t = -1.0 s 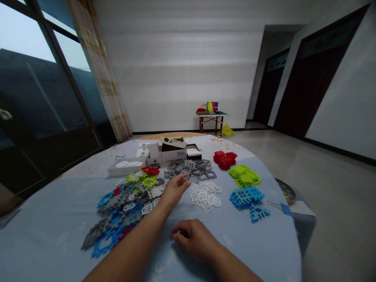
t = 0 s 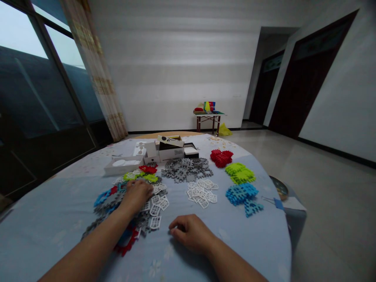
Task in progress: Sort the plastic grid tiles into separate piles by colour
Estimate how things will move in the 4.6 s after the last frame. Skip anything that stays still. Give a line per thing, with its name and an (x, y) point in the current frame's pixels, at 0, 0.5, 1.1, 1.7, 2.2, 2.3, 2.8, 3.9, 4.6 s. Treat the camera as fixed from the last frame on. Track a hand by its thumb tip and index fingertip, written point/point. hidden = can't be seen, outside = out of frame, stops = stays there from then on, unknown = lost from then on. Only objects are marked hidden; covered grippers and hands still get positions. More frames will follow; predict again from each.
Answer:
white grid tile: (154, 190) (148, 183) (162, 193) (179, 204) (192, 199) (188, 201) hidden hidden hidden
left hand: (151, 192)/(152, 195) (149, 181)/(148, 182) (183, 177)/(180, 174) (150, 199)/(151, 196) (147, 199)/(149, 195) (149, 199)/(150, 196) (152, 199)/(151, 199) (159, 212)/(158, 205) (158, 222)/(159, 212)
right hand: (174, 233)/(169, 232) (174, 234)/(169, 232) (174, 233)/(169, 232) (174, 228)/(169, 223) (187, 213)/(186, 203) (183, 216)/(181, 206) (172, 236)/(169, 235) (172, 253)/(170, 255) (169, 255)/(167, 255)

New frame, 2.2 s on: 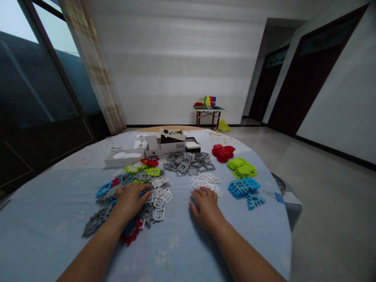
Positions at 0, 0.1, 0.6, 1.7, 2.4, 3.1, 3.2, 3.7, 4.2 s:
white square grid tile: (159, 214) (159, 214) (159, 214) (159, 214) (161, 208) (195, 203) stops
left hand: (150, 192)/(151, 188) (152, 192)/(153, 189) (155, 192)/(154, 191) (163, 203)/(161, 197) (163, 214)/(162, 204) (170, 189)/(167, 185) (162, 192)/(159, 188) (159, 204)/(157, 198) (159, 201)/(158, 201)
right hand: (191, 205)/(189, 195) (187, 208)/(184, 199) (177, 227)/(173, 226) (177, 243)/(175, 245) (174, 245)/(172, 245) (175, 244)/(173, 244) (175, 244)/(172, 244) (183, 229)/(178, 225) (177, 240)/(172, 236)

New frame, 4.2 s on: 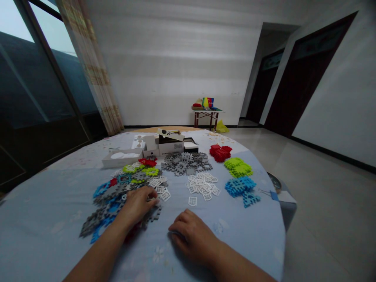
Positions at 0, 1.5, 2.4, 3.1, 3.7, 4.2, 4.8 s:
white grid tile: (156, 196) (184, 188) stops
white grid tile: hidden (160, 189) (158, 189) (183, 177) hidden hidden hidden
white grid tile: hidden hidden hidden hidden (161, 186) (162, 188) (182, 183)
left hand: (157, 200)/(156, 199) (163, 199)/(162, 194) (158, 187)/(159, 191) (181, 172)/(181, 176) (161, 193)/(163, 190) (162, 192)/(165, 192) (180, 180)/(179, 182)
right hand: (175, 238)/(169, 234) (175, 238)/(170, 238) (156, 250)/(154, 247) (159, 249)/(159, 249) (161, 246)/(156, 244) stops

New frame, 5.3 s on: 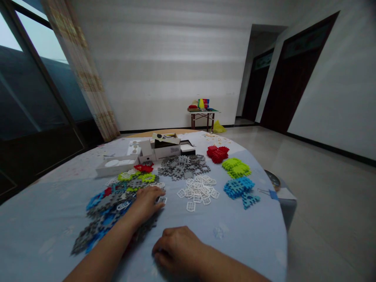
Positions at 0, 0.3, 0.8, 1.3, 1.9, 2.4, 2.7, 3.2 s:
white grid tile: (163, 201) (162, 202) (160, 196) (180, 190) hidden hidden hidden hidden
white grid tile: (123, 206) (123, 206) (123, 206) (123, 206) (123, 206) (137, 194) (172, 193) hidden
left hand: (162, 203)/(166, 194) (159, 207)/(164, 197) (163, 198)/(159, 200) (178, 190)/(176, 186) (124, 209)/(124, 205) (137, 192)/(135, 194) (171, 196)/(170, 196) (148, 198)/(147, 195)

